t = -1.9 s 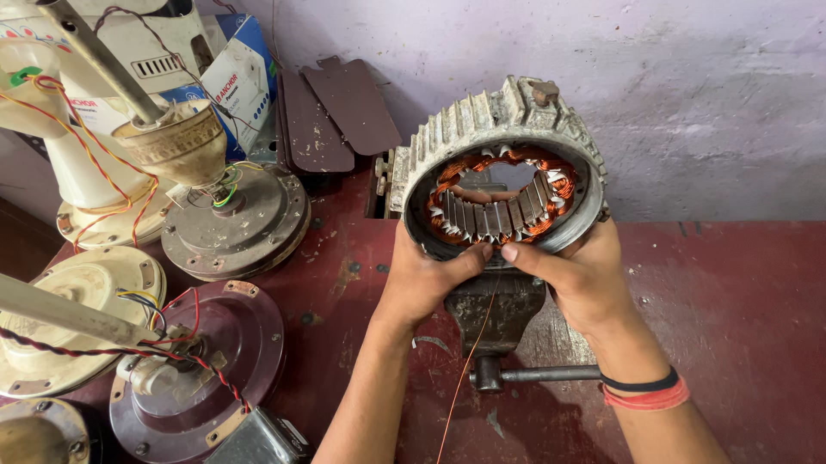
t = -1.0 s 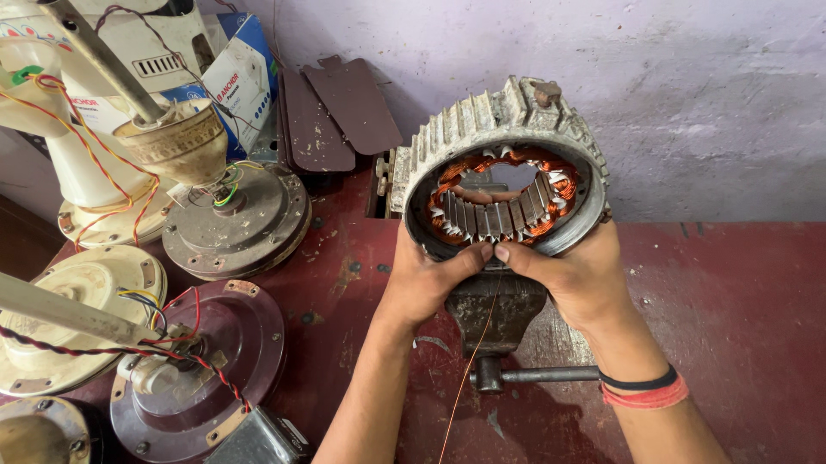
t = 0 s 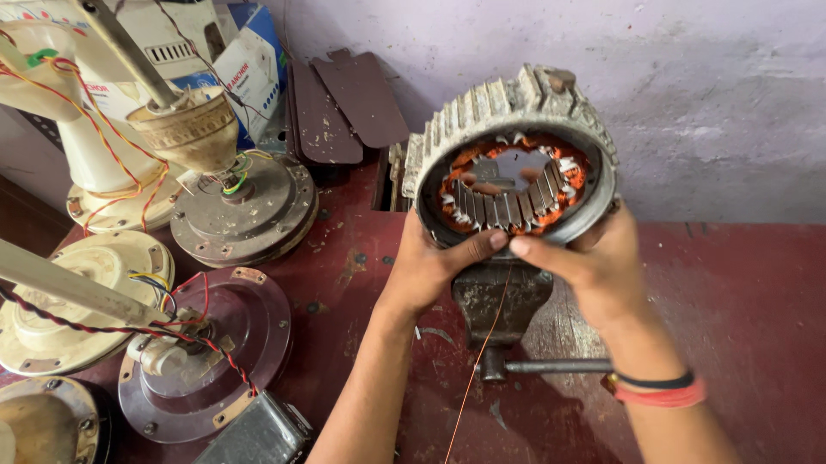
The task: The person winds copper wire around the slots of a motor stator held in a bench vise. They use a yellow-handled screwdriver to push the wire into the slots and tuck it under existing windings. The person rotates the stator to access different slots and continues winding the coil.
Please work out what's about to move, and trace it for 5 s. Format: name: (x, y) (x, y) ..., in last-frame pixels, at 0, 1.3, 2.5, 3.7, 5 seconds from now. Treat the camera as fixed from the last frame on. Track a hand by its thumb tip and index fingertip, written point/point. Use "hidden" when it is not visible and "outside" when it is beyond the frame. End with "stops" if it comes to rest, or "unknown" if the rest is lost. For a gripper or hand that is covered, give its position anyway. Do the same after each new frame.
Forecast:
loose strand of copper wire: (479, 354) hidden (464, 355) (495, 443) hidden
small black box with red and white label: (258, 436) (258, 436) (258, 436) (282, 460) hidden
left hand: (503, 238)/(487, 189) (511, 240)/(490, 195) (508, 234)/(491, 195) (293, 460)/(279, 392) (524, 242)/(505, 191)

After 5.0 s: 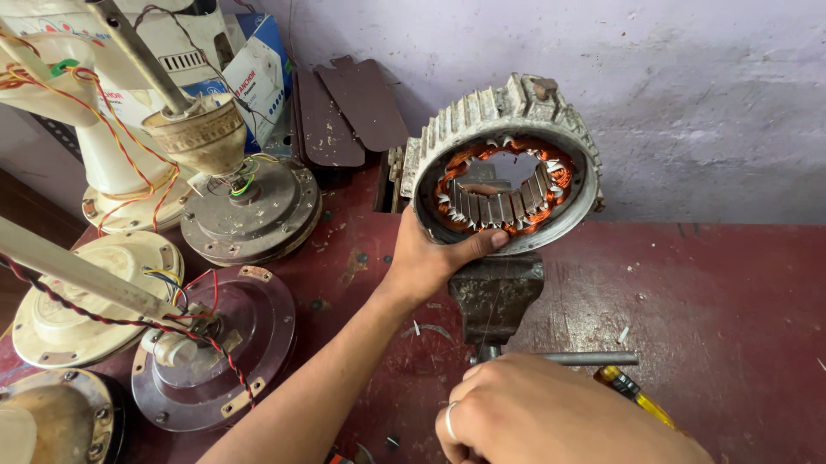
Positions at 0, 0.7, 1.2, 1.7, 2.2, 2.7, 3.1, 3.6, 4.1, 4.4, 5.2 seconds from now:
loose strand of copper wire: hidden (459, 343) (461, 342) (462, 340) (462, 340) (455, 355) (456, 356) (457, 356) (487, 399) (500, 390) (540, 360)
left hand: (507, 241)/(490, 193) (500, 239)/(479, 186) (503, 242)/(480, 190) (496, 239)/(475, 189) (485, 235)/(453, 192) (460, 261)/(455, 239) (468, 285)/(492, 249) (464, 283)/(482, 250) (480, 289)/(509, 258) (485, 291)/(505, 258) (499, 255)/(492, 245)
right hand: outside/(486, 461) (504, 287)/(500, 259) outside (560, 215)/(593, 144) (515, 237)/(530, 183) (536, 271)/(565, 255) (494, 310)/(497, 289) (481, 355)/(484, 338) (497, 428)/(490, 408) (524, 346)/(515, 325) (545, 256)/(538, 216)

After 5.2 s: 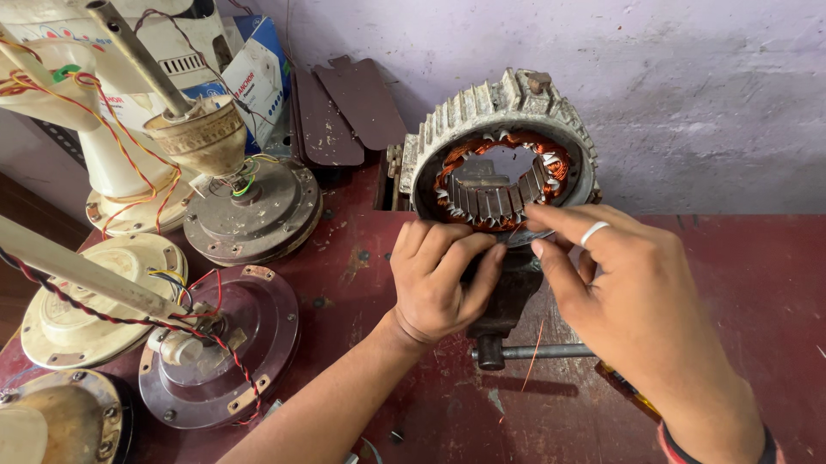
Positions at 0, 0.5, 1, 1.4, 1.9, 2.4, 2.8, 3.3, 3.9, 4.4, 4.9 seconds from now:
loose strand of copper wire: (536, 351) (507, 309) (497, 314) (500, 308) (492, 299) (482, 308) (457, 330) (455, 333) (456, 338) (460, 344) (460, 345)
left hand: (495, 248)/(487, 238) (492, 248)/(499, 227) (498, 241)/(498, 220) (454, 240)/(453, 223) (381, 170)/(433, 163) (392, 166)/(464, 170) (401, 169)/(470, 165) (408, 187)/(461, 172) (410, 189)/(476, 168) (402, 182)/(464, 165) (394, 173)/(464, 163)
right hand: (540, 247)/(532, 207) (513, 251)/(511, 197) (490, 313)/(502, 296) (504, 268)/(504, 249) (495, 248)/(495, 232) (487, 243)/(485, 232) (479, 237)/(480, 222) (479, 234)/(480, 219) stops

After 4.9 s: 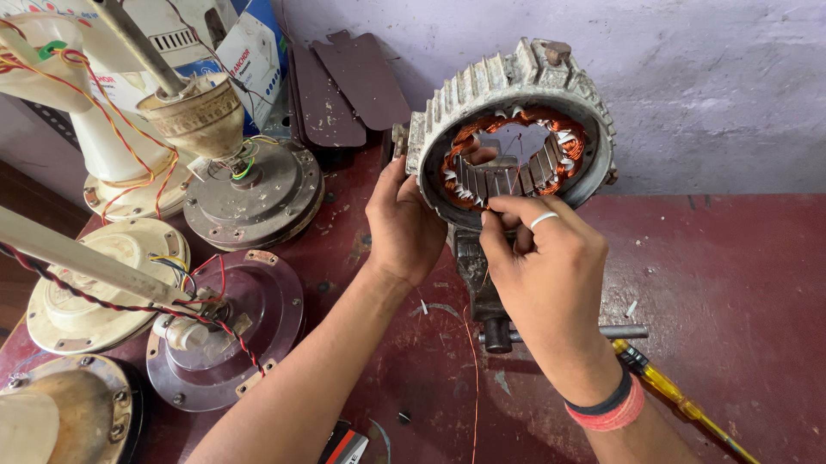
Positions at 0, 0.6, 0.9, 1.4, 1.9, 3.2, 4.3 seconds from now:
loose strand of copper wire: (470, 329) (484, 338) (483, 333) (500, 342) (463, 329) (449, 295) (430, 347)
left hand: (398, 153)/(471, 142) (402, 156)/(466, 149) (409, 150)/(477, 149) (400, 148)/(475, 150) (396, 152)/(479, 155) (498, 216)/(455, 155) (506, 226)/(484, 166)
right hand: (488, 216)/(495, 197) (495, 223)/(495, 207) (493, 218)/(496, 206) (516, 229)/(511, 209) (512, 245)/(513, 210) (498, 233)/(508, 215) (471, 310)/(494, 314)

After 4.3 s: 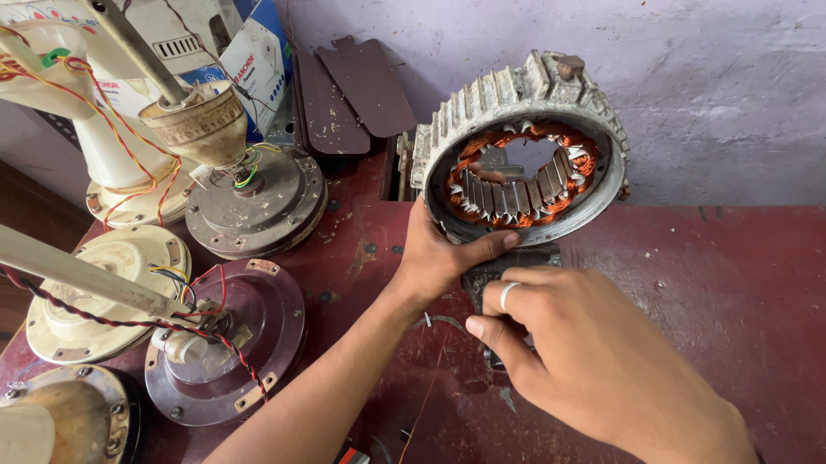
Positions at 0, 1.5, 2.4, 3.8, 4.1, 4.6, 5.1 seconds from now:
loose strand of copper wire: (436, 367) (478, 333) (520, 304) stops
right hand: (479, 331)/(504, 334) (445, 441)/(452, 427) (558, 226)/(557, 144) (524, 229)/(539, 163) (523, 228)/(550, 146) (519, 233)/(548, 150) (645, 254)/(686, 205)

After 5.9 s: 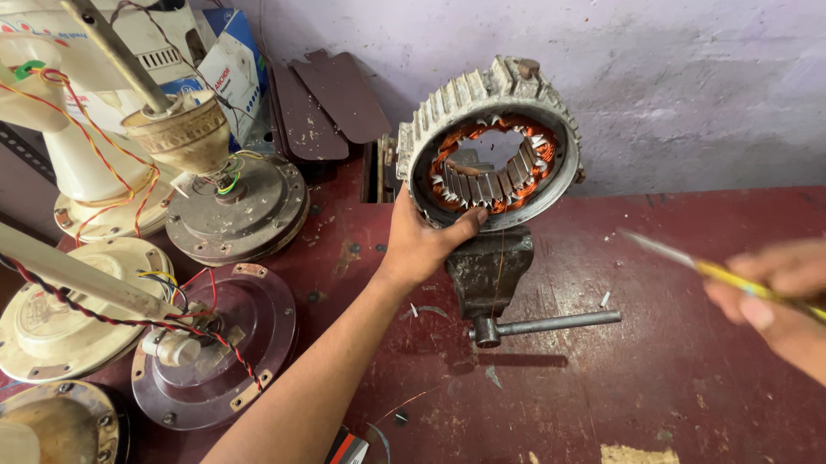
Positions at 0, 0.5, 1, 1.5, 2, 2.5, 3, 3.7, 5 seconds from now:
yellow-handled screwdriver: (755, 289) (640, 261) (627, 257) (581, 303) (543, 295) (543, 291) (556, 300) (549, 296) (560, 307)
right hand: (736, 301)/(743, 290) (572, 234)/(582, 227) (561, 228)/(577, 223) (532, 243)/(549, 253) (508, 242)/(522, 241) (508, 236)/(521, 236) (519, 240)/(535, 247) (515, 241)/(528, 241) (508, 256)/(531, 262)

